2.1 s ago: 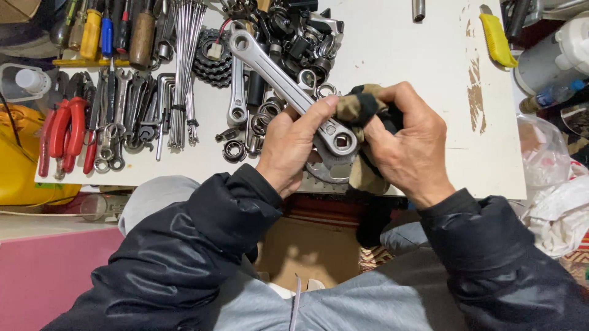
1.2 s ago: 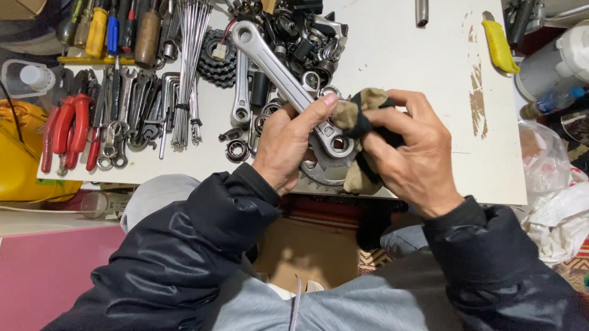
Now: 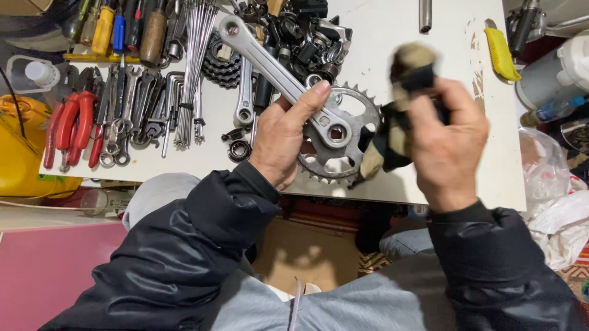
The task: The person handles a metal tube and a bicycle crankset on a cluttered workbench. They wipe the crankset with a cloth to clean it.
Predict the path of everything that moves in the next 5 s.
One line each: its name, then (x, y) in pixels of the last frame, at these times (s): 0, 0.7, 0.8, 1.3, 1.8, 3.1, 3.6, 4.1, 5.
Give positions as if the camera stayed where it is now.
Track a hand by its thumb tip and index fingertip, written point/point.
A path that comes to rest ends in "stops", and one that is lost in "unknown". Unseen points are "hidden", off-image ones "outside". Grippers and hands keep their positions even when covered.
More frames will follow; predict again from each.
silver bicycle crankset with chainring: (306, 104) (314, 112) (306, 108) (299, 106) (299, 103) (293, 107) (302, 107) (316, 117) (330, 133)
tan and black camouflage cloth: (401, 112) (388, 135) (391, 135) (373, 129) (396, 132) (364, 143) (378, 128) (361, 127) (358, 150)
left hand: (325, 88)/(330, 97) (335, 102)/(340, 108) (327, 93)/(339, 106) (321, 90)/(326, 108) (318, 89)/(328, 103) (305, 86)/(316, 94) (316, 89)/(331, 98) (329, 95)/(338, 120) (342, 115)/(347, 137)
right hand: (413, 93)/(413, 87) (392, 102)/(377, 104) (409, 99)/(393, 90) (360, 143)/(378, 97) (402, 97)/(416, 69) (354, 131)/(358, 118) (367, 113)/(374, 107) (359, 132)/(363, 113) (371, 152)/(358, 149)

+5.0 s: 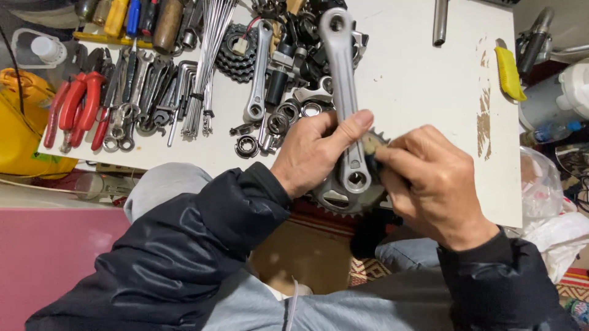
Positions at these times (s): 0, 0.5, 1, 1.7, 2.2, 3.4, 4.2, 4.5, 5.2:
silver bicycle crankset with chainring: (350, 135) (350, 134) (346, 132) (349, 135) (353, 136) (353, 142) (353, 148) (350, 141) (356, 147)
tan and black camouflage cloth: (375, 154) (375, 159) (382, 159) (389, 139) (382, 138) (377, 158) (379, 156) (382, 154) (379, 162)
left hand: (366, 118)/(365, 141) (362, 117)/(360, 143) (360, 113)/(353, 145) (361, 119)/(354, 135) (366, 118)/(364, 129) (367, 126)/(368, 140) (367, 134)/(368, 138) (361, 124)/(363, 136) (370, 132)/(367, 142)
right hand: (388, 157)/(376, 153) (385, 161)/(374, 158) (393, 163)/(386, 150) (386, 125)/(390, 108) (383, 137)/(381, 122) (386, 161)/(370, 153) (378, 153)/(369, 138) (394, 156)/(387, 141) (387, 159)/(370, 148)

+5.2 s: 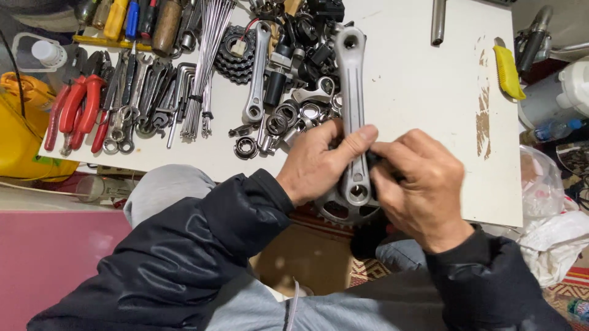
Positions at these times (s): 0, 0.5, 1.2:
silver bicycle crankset with chainring: (355, 147) (343, 137) (338, 131)
tan and black camouflage cloth: (378, 162) (375, 172) (375, 176)
left hand: (369, 131)/(366, 142) (353, 119)/(349, 142) (347, 109)/(339, 138)
right hand: (386, 159)/(369, 148) (381, 174)/(371, 166) (380, 179)/(374, 173)

